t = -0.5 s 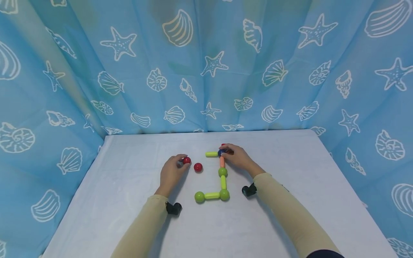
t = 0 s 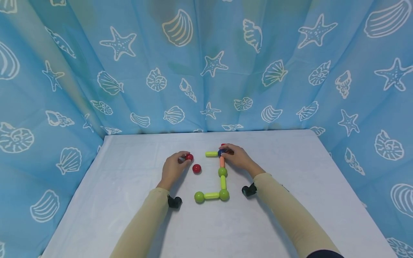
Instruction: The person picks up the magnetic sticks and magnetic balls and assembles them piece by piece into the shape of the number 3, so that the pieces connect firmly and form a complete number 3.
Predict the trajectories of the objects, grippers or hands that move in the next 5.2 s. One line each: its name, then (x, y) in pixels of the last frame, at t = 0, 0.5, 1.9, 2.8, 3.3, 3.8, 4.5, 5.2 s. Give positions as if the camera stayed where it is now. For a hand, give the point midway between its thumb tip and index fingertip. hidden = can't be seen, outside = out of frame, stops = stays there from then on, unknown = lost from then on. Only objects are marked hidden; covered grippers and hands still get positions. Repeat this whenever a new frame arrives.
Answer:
red magnetic ball: (189, 158) (195, 155) (201, 154) stops
red magnetic stick: (224, 145) (224, 145) (224, 145) (227, 146) (228, 145) (233, 150) (236, 160) (238, 168)
left hand: (194, 156) (199, 154) (204, 152) stops
right hand: (224, 150) (224, 151) (224, 151) (229, 146) (231, 146) (237, 150) (240, 160) (242, 168)

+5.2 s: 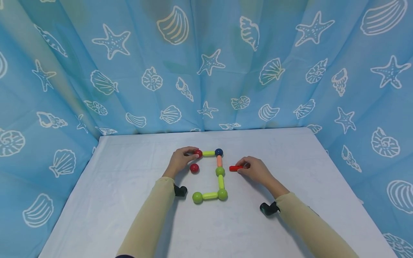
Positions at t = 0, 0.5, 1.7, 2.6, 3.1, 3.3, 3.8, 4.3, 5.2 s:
red magnetic stick: (236, 168) (235, 168) (209, 167) (208, 172) stops
left hand: (202, 152) (202, 152) (202, 152) (202, 152) (202, 152) (202, 152) (202, 152) (202, 152) (197, 165)
right hand: (240, 167) (240, 167) (215, 167) (213, 171) (214, 170) (216, 169) (220, 169) stops

